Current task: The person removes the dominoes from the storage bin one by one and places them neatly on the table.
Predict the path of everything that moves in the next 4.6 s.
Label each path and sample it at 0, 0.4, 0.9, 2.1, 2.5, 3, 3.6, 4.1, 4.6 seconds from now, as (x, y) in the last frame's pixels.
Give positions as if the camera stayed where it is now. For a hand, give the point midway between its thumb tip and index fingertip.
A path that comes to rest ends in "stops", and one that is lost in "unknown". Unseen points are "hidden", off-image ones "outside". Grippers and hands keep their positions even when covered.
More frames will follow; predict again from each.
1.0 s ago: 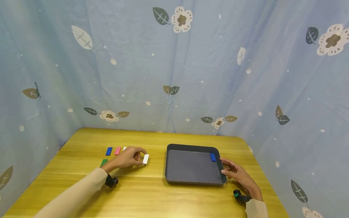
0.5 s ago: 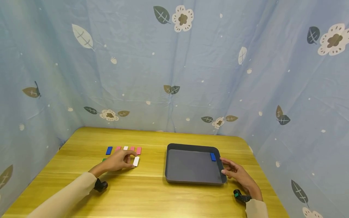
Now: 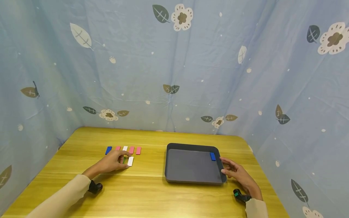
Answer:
left hand: (129, 162) (128, 162) (130, 160) (168, 147) (180, 146) (193, 145) (204, 149) (206, 152) (210, 156)

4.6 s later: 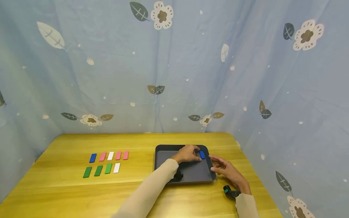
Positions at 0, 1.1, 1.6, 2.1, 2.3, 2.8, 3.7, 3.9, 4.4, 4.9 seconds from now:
blue domino: (202, 155) (203, 155) (200, 155) (198, 154) (197, 153) (193, 151) (180, 152) (175, 153) (164, 154) (150, 159)
left hand: (200, 155) (201, 156) (198, 155) (196, 156) (195, 154) (190, 153) (178, 154) (173, 154) (162, 156) (148, 160)

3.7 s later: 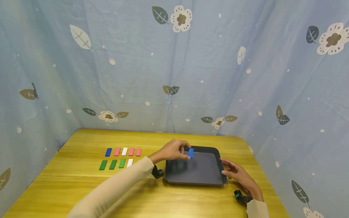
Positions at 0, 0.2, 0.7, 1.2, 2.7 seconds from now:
blue domino: (191, 153) (187, 153) (176, 154) (162, 157) (138, 163)
left hand: (189, 154) (185, 155) (174, 155) (160, 158) (135, 163)

